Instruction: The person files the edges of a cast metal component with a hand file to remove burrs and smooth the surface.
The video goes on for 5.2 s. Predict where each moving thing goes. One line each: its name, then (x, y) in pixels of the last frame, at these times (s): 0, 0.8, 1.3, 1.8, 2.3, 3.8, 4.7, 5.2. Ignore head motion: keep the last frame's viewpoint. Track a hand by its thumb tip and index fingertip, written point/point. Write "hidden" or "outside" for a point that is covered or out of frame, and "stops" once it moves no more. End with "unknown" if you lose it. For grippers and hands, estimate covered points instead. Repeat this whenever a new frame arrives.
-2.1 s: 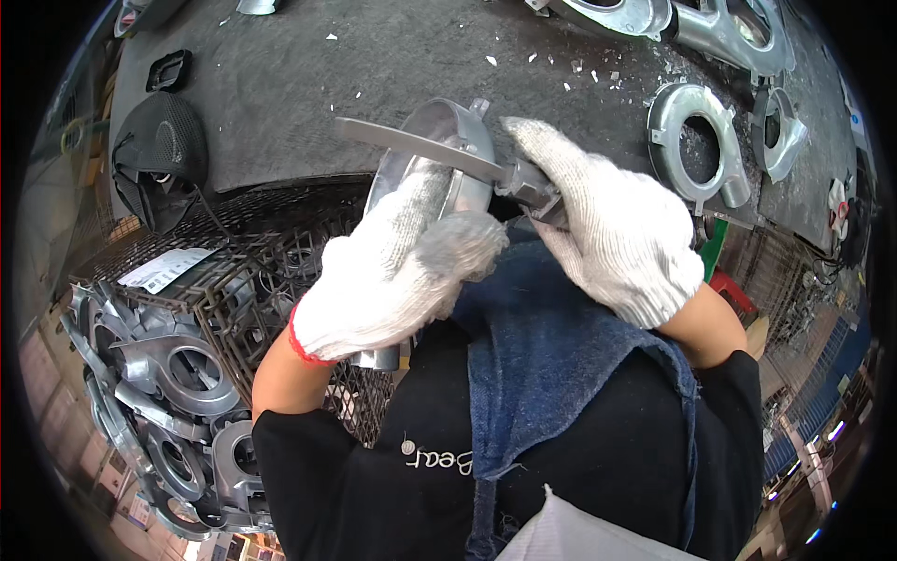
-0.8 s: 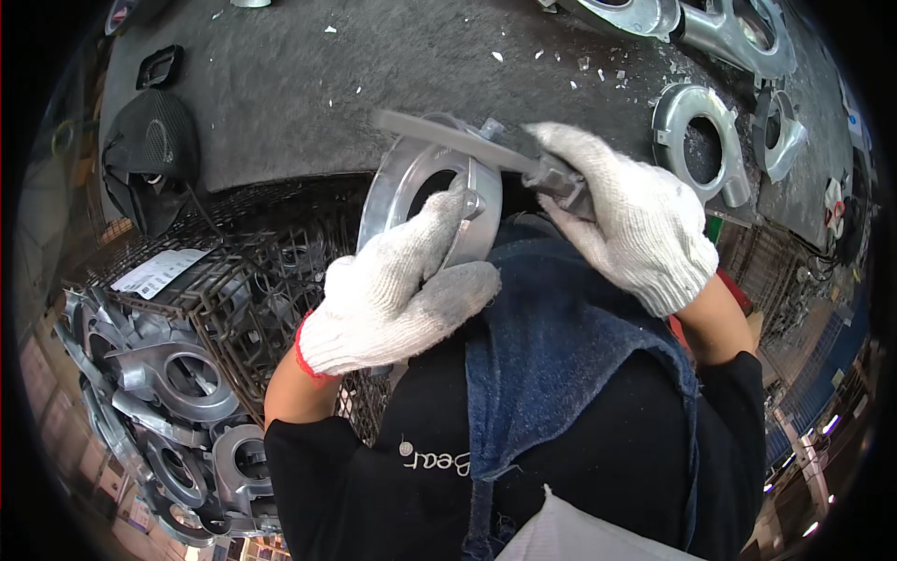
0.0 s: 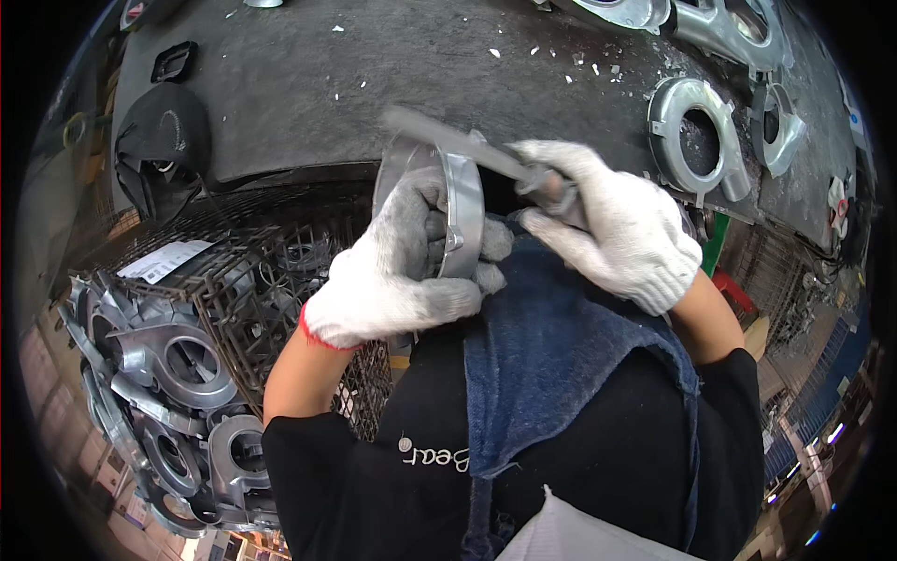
cast metal housing: (437, 189) (348, 220) (350, 243) (327, 212) (347, 172) (494, 110) (484, 118) (477, 152)
flat hand file: (484, 154) (461, 238) (491, 138) (507, 147) (501, 169) (532, 171) (538, 141) (542, 157)
left hand: (483, 259)/(464, 175) (462, 259)/(402, 183) (483, 214)/(439, 183) (462, 225)/(418, 187) (494, 206)/(437, 144) (485, 222)/(498, 170) (514, 244)/(513, 153) (536, 260)/(527, 159)
right hand: (540, 226)/(532, 155) (507, 304)/(507, 260) (516, 202)/(540, 155) (536, 227)/(547, 182) (536, 245)/(540, 197) (589, 212)/(587, 179) (582, 187)/(592, 156) (575, 211)/(588, 149)

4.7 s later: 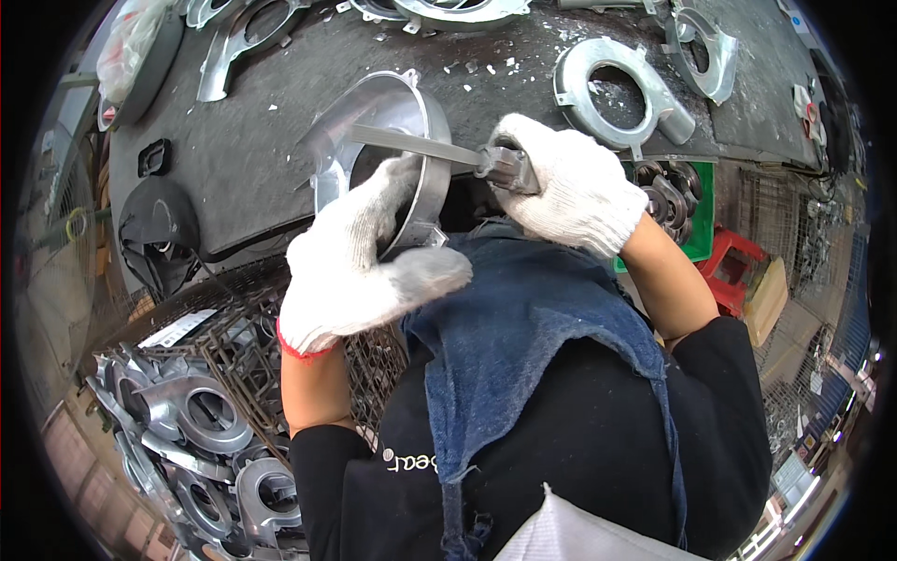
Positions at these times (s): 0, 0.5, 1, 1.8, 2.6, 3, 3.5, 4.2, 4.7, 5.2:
cast metal housing: (378, 147) (378, 176) (397, 178) (382, 199) (387, 188) (387, 202) (381, 230) (348, 228) (335, 228) (339, 216)
flat hand file: (446, 151) (446, 164) (443, 151) (453, 210) (447, 205) (448, 212) (449, 227) (444, 240) (429, 192) (448, 168)
left hand: (432, 245)/(417, 169) (455, 253)/(427, 169) (478, 239)/(454, 187) (451, 299)/(423, 235) (464, 285)/(433, 216) (447, 316)/(423, 233) (440, 278)/(433, 252) (447, 275)/(416, 214) (473, 239)/(433, 234) (456, 229)/(420, 223)
right hand: (500, 179)/(499, 147) (495, 202)/(483, 142) (499, 184)/(485, 125) (505, 250)/(494, 211) (505, 219)/(481, 169) (505, 232)/(484, 194) (497, 261)/(491, 220) (487, 278)/(483, 248) (480, 234)/(482, 205) (481, 205)/(494, 166)

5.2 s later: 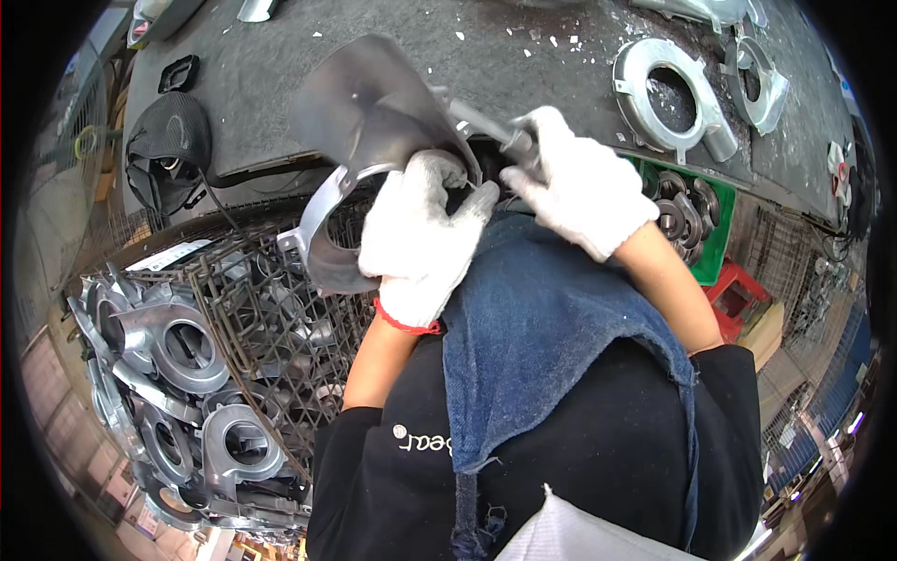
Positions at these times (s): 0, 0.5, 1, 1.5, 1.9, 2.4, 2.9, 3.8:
cast metal housing: (367, 154) (346, 135) (373, 119) (403, 112) (429, 174) (429, 173) (443, 179) (418, 189)
flat hand file: (491, 129) (491, 138) (491, 143) (499, 143) (465, 212) (467, 150) (475, 86) (460, 143)
left hand: (489, 191)/(453, 177) (484, 206)/(432, 186) (492, 198)/(451, 152) (486, 188)/(450, 114) (440, 270)/(438, 186) (442, 266)/(449, 186) (454, 258)/(430, 193) (392, 293)/(416, 223)
right hand: (518, 173)/(538, 137) (528, 207)/(538, 153) (528, 203)/(540, 150) (540, 199)/(549, 148) (534, 219)/(522, 188) (526, 183)/(524, 170) (530, 134)/(538, 103) (504, 202)/(497, 176)

